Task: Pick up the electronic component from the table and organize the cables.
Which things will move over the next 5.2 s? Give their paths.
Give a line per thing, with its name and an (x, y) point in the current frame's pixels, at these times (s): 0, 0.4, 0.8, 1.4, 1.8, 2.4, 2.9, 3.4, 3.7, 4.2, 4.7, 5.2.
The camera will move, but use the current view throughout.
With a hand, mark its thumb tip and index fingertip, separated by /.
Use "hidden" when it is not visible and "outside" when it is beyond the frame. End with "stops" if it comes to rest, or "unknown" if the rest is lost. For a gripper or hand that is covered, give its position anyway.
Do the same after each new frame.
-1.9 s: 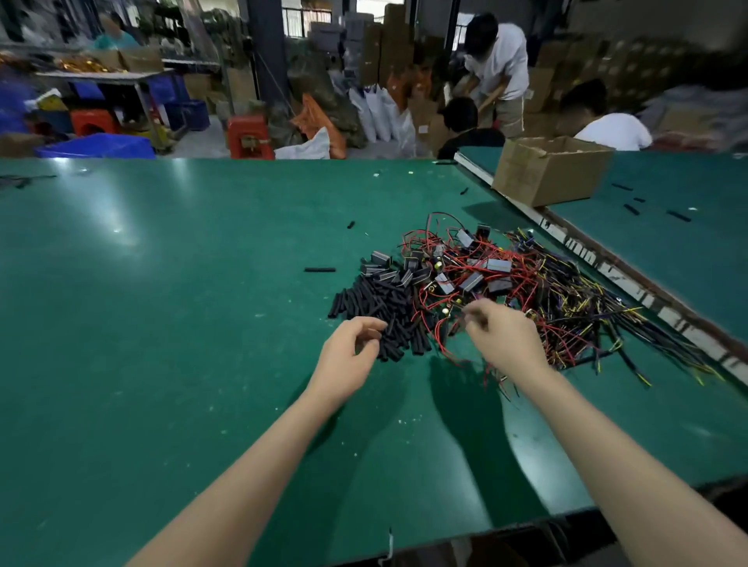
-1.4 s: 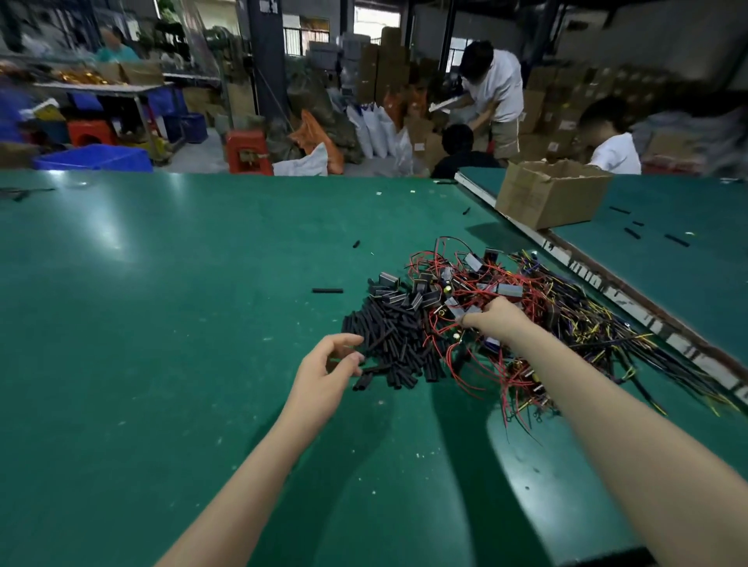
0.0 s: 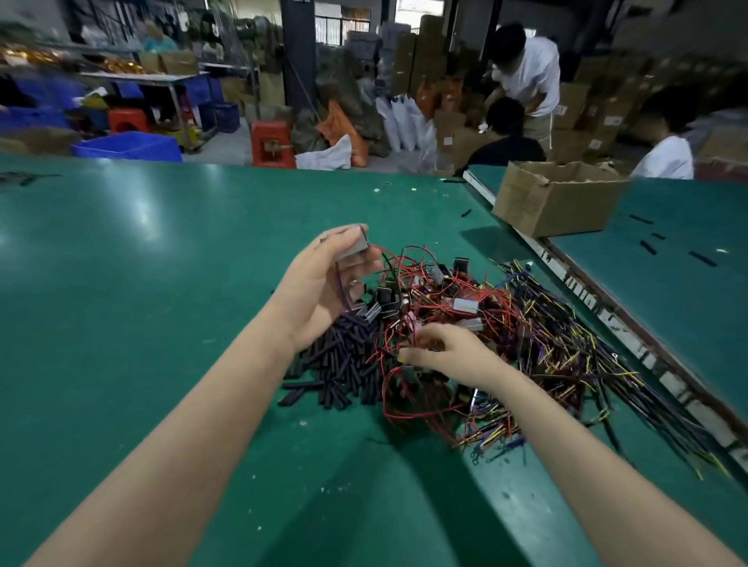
silver heat-sink module with red, black and blue wires: (353, 243) (278, 340) (307, 356) (335, 341) (332, 347) (271, 325) (218, 325) (216, 346) (248, 388) (261, 421) (228, 406) (204, 403)
small circuit board with yellow parts and red wires: hidden hidden hidden hidden (408, 274) (287, 289) (243, 279) (237, 306) (281, 357) (320, 404) (307, 448) (309, 439)
left hand: (361, 233)/(365, 231) (308, 318)/(285, 314) (334, 336)/(346, 341) (361, 315)/(377, 308) (364, 308)/(362, 314) (277, 272)/(296, 284) (248, 249)/(280, 265) (227, 279)/(254, 290) (269, 335)/(301, 353) (312, 380)/(331, 380) (261, 286)/(275, 315) (196, 261)/(203, 292)
right hand: (400, 352)/(408, 344) (441, 284)/(443, 276) (440, 308)/(443, 297) (467, 302)/(462, 269) (428, 215)/(423, 231) (320, 349)/(319, 339) (307, 379)/(313, 374) (363, 280)/(348, 274) (443, 283)/(413, 292) (456, 296)/(434, 307) (312, 397)/(308, 353) (298, 428)/(302, 408)

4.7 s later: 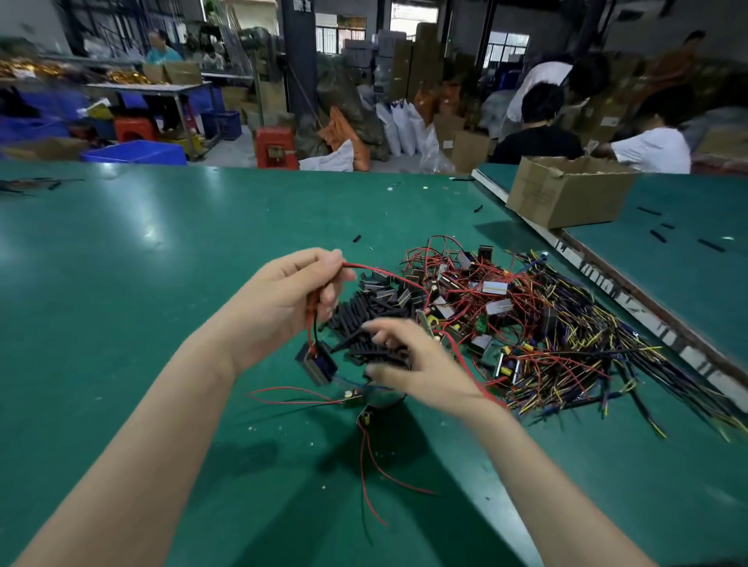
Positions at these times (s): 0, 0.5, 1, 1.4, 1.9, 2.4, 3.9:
silver heat-sink module with red, black and blue wires: (317, 362) (288, 364) (294, 388) (289, 397) (292, 409) (315, 377) (352, 326)
small circuit board with yellow parts and red wires: (366, 415) (361, 412) (401, 376) (374, 401) (374, 401) (374, 401) hidden
left hand: (340, 256)/(355, 281) (276, 237)/(287, 263) (279, 275)/(283, 292) (272, 295)/(272, 307) (310, 329)/(315, 342) (296, 332)/(316, 328) (350, 325)/(374, 333)
right hand: (367, 369)/(362, 328) (350, 402)/(349, 386) (384, 345)/(375, 329) (358, 326)/(343, 335) (311, 347)/(327, 346) (381, 309)/(373, 305) (364, 325)/(355, 333)

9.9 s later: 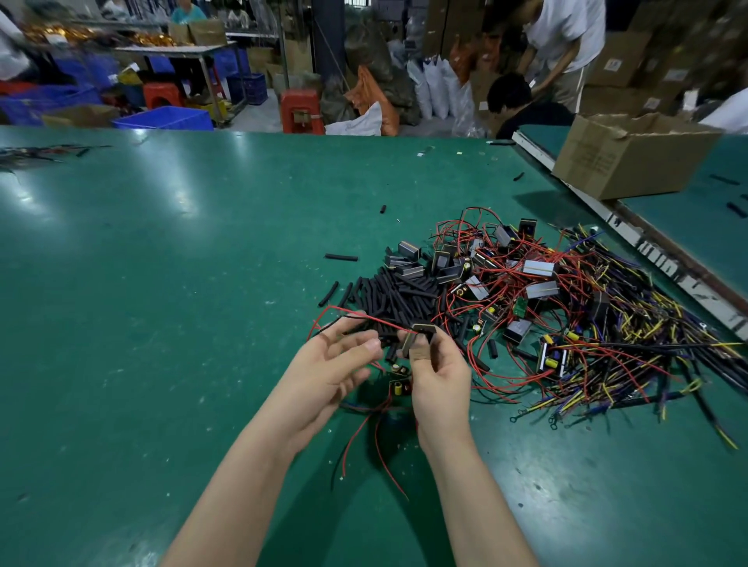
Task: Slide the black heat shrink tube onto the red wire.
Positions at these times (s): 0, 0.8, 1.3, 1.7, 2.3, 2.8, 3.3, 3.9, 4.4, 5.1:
silver heat-sink module with red, black and blue wires: (411, 341) (343, 370) (360, 366) (342, 298) (342, 284) (311, 381) (292, 387) (329, 391) (328, 416) (340, 407)
black heat shrink tube: hidden hidden hidden hidden hidden hidden hidden hidden (381, 332) (389, 302)
left hand: (372, 334)/(374, 312) (336, 282)/(352, 278) (318, 277)/(343, 281) (277, 266)/(293, 271) (273, 276)/(285, 257) (315, 311)/(329, 311) (260, 308)/(280, 308) (297, 320)/(309, 314) (338, 339)/(332, 350) (354, 315)/(368, 338)
right hand: (415, 334)/(405, 329) (394, 308)/(391, 297) (343, 284)/(342, 289) (419, 250)/(418, 254) (437, 257)/(435, 260) (364, 310)/(367, 319) (386, 381)/(387, 366) (536, 295)/(542, 283) (385, 328)/(384, 317) (391, 288)/(391, 262)

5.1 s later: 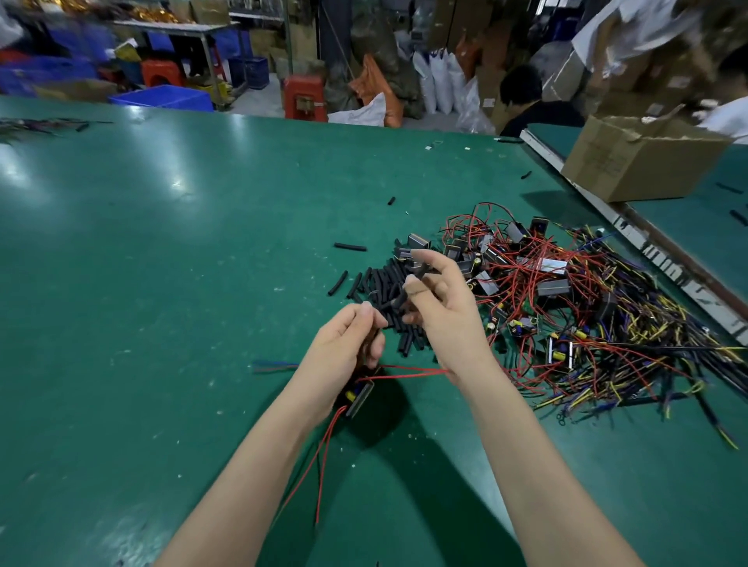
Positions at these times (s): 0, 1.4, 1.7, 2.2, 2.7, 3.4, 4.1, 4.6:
silver heat-sink module with red, black and blue wires: (355, 395) (343, 399) (345, 401) (350, 367) (327, 389) (358, 382) (369, 389) (378, 388)
black heat shrink tube: (407, 292) (408, 312) (404, 310) (412, 304) (409, 322) (422, 297) (408, 306) (412, 312)
left hand: (370, 304)/(385, 327) (395, 314)/(406, 331) (396, 313)/(406, 327) (385, 308)/(390, 322) (390, 320)/(400, 337) (387, 310)/(397, 323) (391, 317)/(393, 330) (396, 344)/(400, 349)
right hand: (408, 279)/(411, 252) (415, 295)/(403, 292) (405, 298)/(405, 306) (414, 300)/(406, 295) (402, 316)/(400, 321) (434, 280)/(444, 271) (418, 288)/(429, 280) (409, 307)/(420, 288)

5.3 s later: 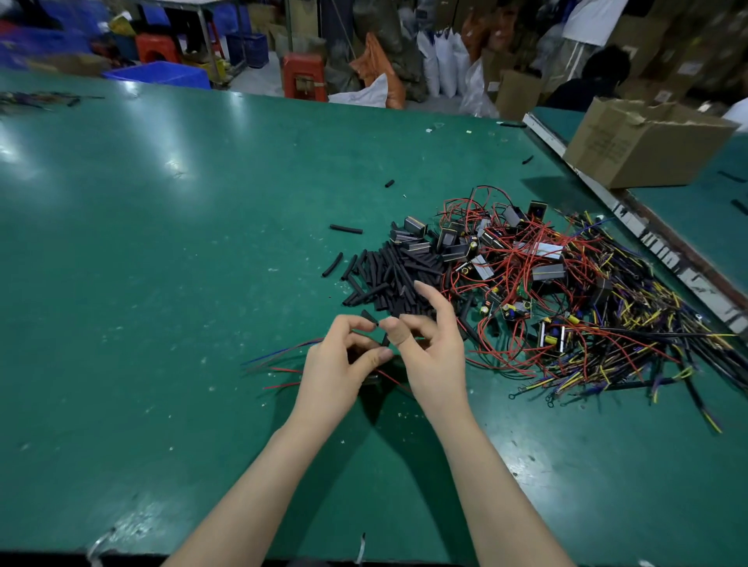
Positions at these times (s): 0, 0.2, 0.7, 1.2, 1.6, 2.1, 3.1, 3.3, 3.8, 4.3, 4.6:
silver heat-sink module with red, black and blue wires: (367, 374) (369, 376) (380, 372) (360, 347) (370, 344) (365, 345) (351, 340) (351, 342) (368, 344) (360, 343) (362, 344)
black heat shrink tube: (389, 333) (397, 318) (362, 301) (340, 295) (368, 314) (371, 317) (356, 318) (358, 321) (385, 343) (368, 335) (373, 338)
black heat shrink tube: hidden hidden hidden hidden (448, 320) (455, 321) (423, 315) (428, 327) (425, 344) (427, 337) (426, 337)
left hand: (390, 350)/(375, 331) (387, 346)/(379, 339) (385, 322)/(367, 315) (350, 295)/(368, 304) (401, 341)/(379, 332) (387, 331)/(378, 334) (372, 319)/(373, 318) (376, 323)/(378, 320) (378, 336)/(396, 326) (377, 329)/(385, 320) (382, 332)/(390, 323)
right hand: (385, 317)/(413, 284) (386, 322)/(396, 305) (372, 302)/(362, 300) (429, 279)/(426, 272) (444, 321)/(445, 305) (455, 320)/(466, 314) (426, 318)/(420, 308) (416, 323)/(414, 319) (422, 317)/(422, 338) (426, 318)/(421, 315) (427, 317)/(422, 323)

